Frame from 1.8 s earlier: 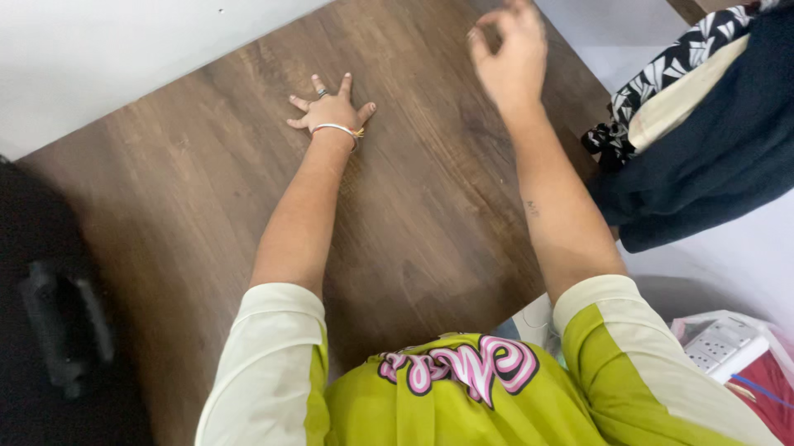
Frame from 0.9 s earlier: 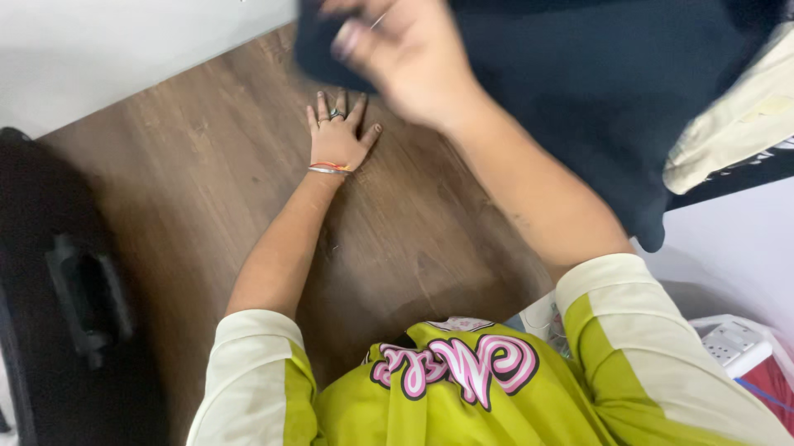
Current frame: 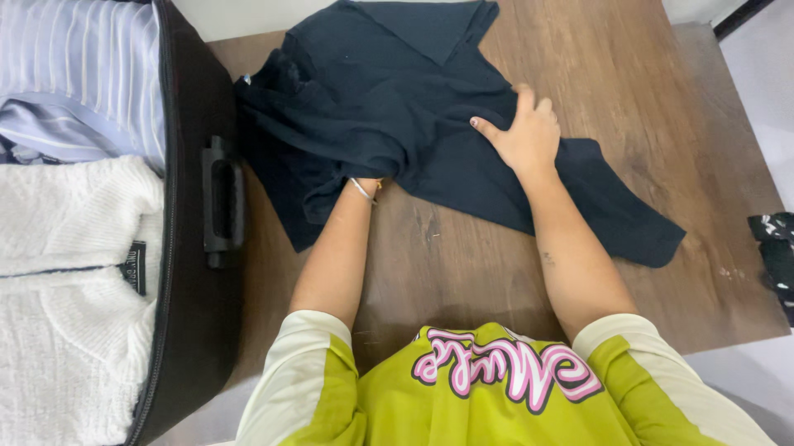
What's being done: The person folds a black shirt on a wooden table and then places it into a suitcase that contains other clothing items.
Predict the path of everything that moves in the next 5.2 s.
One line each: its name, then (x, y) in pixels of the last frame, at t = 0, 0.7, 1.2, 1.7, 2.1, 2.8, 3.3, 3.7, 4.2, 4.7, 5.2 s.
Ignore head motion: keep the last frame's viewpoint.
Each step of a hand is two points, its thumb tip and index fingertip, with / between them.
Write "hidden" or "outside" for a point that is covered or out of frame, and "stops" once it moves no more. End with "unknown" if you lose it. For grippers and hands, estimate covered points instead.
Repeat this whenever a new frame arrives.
black t-shirt: (428, 136) (432, 132) (435, 131) (419, 108) (385, 87) (393, 107) (418, 175) (419, 199) (431, 131) (432, 124) (414, 114)
right hand: (475, 124)/(519, 95) (478, 117)/(505, 112) (479, 115)/(505, 104) (454, 89)/(474, 85) (414, 78)/(425, 73) (433, 91)/(449, 91) (466, 146)/(485, 139) (507, 176)/(489, 163) (494, 160)/(506, 136) (544, 136)/(535, 91) (534, 120)/(513, 113)

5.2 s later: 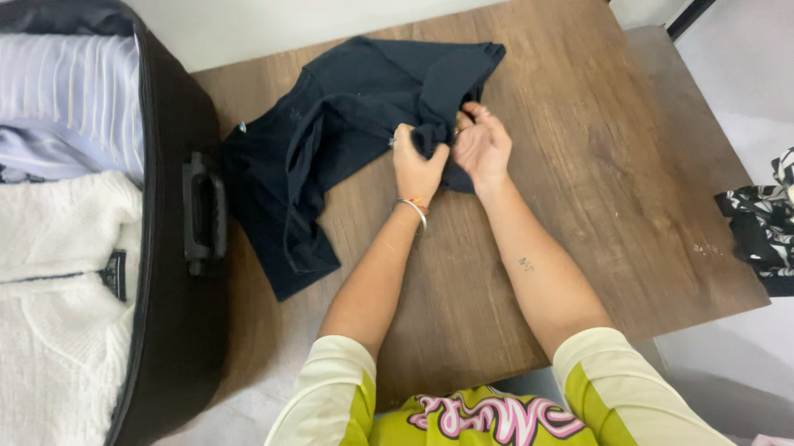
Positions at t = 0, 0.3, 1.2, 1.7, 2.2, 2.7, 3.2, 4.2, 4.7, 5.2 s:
black t-shirt: (372, 111) (373, 106) (359, 118) (356, 114) (360, 114) (374, 103) (348, 116) (401, 129) (450, 122) (457, 130)
left hand: (446, 143)/(423, 135) (416, 121)/(422, 123) (434, 132)/(432, 129) (431, 132)/(434, 127) (421, 124)/(427, 126) (388, 106)/(407, 98) (434, 116)/(419, 50) (524, 275)/(576, 266) (507, 253)/(531, 234) (461, 188)/(461, 184)
right hand: (485, 110)/(466, 106) (421, 133)/(446, 111) (476, 108)/(479, 112) (431, 134)/(445, 127) (447, 123)/(455, 120) (542, 98)/(542, 93) (594, 60)/(612, 65) (467, 137)/(462, 114) (528, 113)/(523, 80) (545, 117)/(538, 78)

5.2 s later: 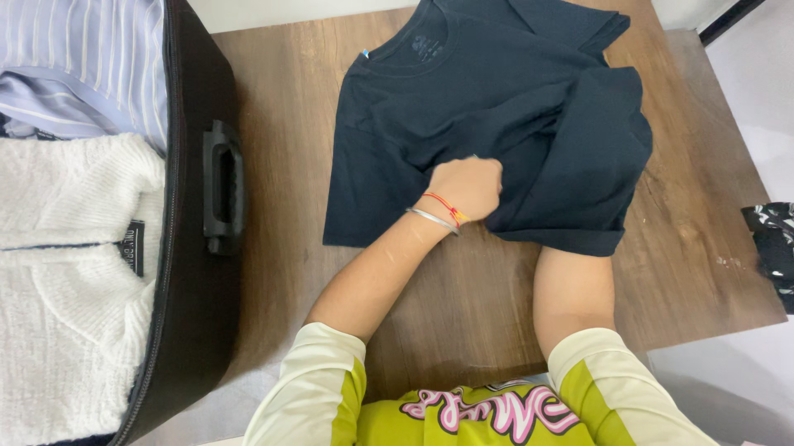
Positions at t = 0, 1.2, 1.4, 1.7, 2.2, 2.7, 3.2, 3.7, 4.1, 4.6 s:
black t-shirt: (490, 124) (438, 150) (455, 136) (449, 135) (446, 137) (470, 196) (472, 186) (484, 61) (479, 105) (476, 130)
left hand: (488, 185)/(487, 180) (373, 104)/(332, 83) (366, 108)/(316, 85) (363, 109)/(309, 89) (379, 130)/(376, 106) (356, 159)/(326, 145) (331, 122)/(321, 125) (241, 43)/(232, 25) (344, 145)/(310, 130) (343, 185)/(336, 164)
right hand: (588, 119)/(584, 76) (591, 151)/(593, 104) (648, 152)/(650, 100) (710, 132)/(720, 104) (584, 124)/(592, 109) (625, 146)/(641, 124) (654, 108)/(659, 106) outside (620, 139)/(634, 143) (649, 177)/(633, 177)

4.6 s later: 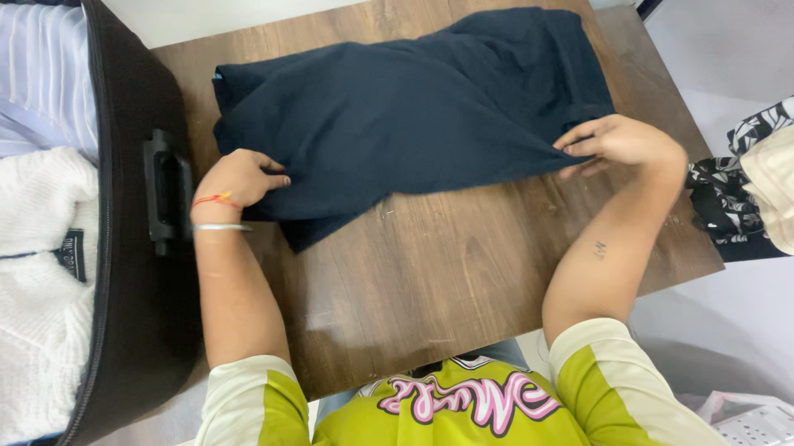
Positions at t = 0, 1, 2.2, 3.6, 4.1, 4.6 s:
black t-shirt: (409, 118) (403, 25) (407, 158) (407, 189) (413, 190) (416, 185)
left hand: (288, 185)/(280, 165) (93, 19)/outside (348, 190)/(310, 146) (383, 75)/(360, 42) (336, 83)/(339, 23) (324, 63)/(334, 49)
right hand: (572, 145)/(560, 147) (718, 12)/(708, 19) (484, 150)/(499, 118) (540, 72)/(563, 54) unknown

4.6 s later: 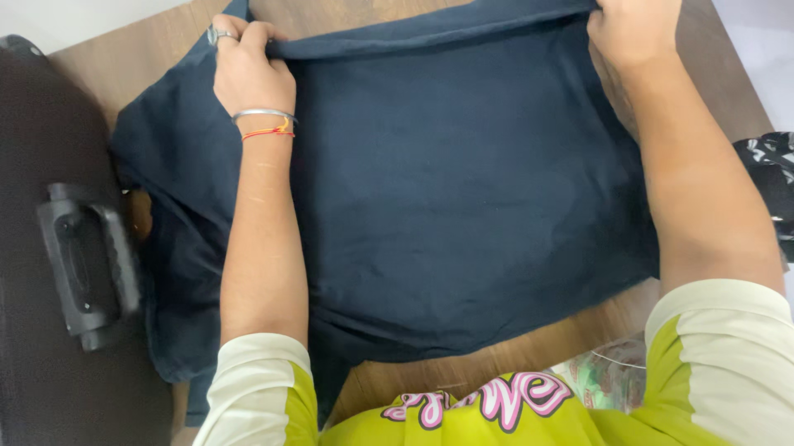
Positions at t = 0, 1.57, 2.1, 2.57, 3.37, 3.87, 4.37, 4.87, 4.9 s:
black t-shirt: (403, 192) (404, 215) (403, 212) (440, 173) (423, 168) (417, 170) (436, 170) stops
left hand: (269, 61)/(278, 43) (375, 134)/(368, 91) (367, 127)/(364, 96) (245, 122)/(211, 92) (203, 116)/(188, 116) (170, 128)/(175, 90) (174, 119)/(182, 115) (269, 108)/(242, 85) (283, 113)/(247, 86)
right hand: (611, 19)/(604, 11) outside (423, 128)/(441, 71) (484, 57)/(501, 4) (355, 61)/(363, 51) (375, 98)/(341, 55) (340, 164)/(313, 150) (557, 21)/(587, 8) (552, 26)/(583, 11)

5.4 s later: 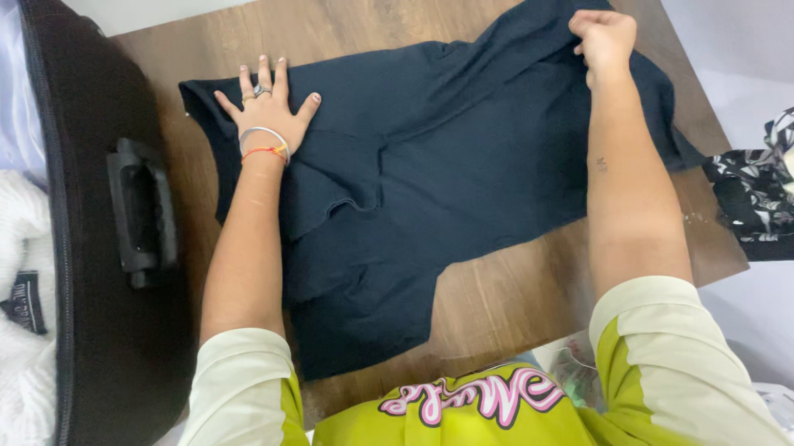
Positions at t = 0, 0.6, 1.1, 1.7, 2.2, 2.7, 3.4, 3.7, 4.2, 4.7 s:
black t-shirt: (434, 161) (447, 160) (439, 163) (437, 157) (437, 154) (440, 148) (440, 148) (428, 145) (457, 140) (426, 145)
left hand: (318, 97)/(279, 58) (320, 94)/(283, 55) (319, 96)/(283, 56) (314, 93)/(276, 54) (313, 89)/(275, 51) (311, 93)/(273, 56) (246, 92)/(250, 83) (193, 100)/(212, 85) (229, 117)/(223, 84) (233, 107)/(225, 83)
right hand: (573, 28)/(575, 19) (623, 51)/(641, 55) outside/(656, 1) (642, 16)/(650, 7) (685, 44)/(683, 41) (556, 44)/(580, 7) (335, 208)/(304, 180) (288, 196)/(280, 185) (371, 80)/(389, 58) (310, 310)/(286, 267)

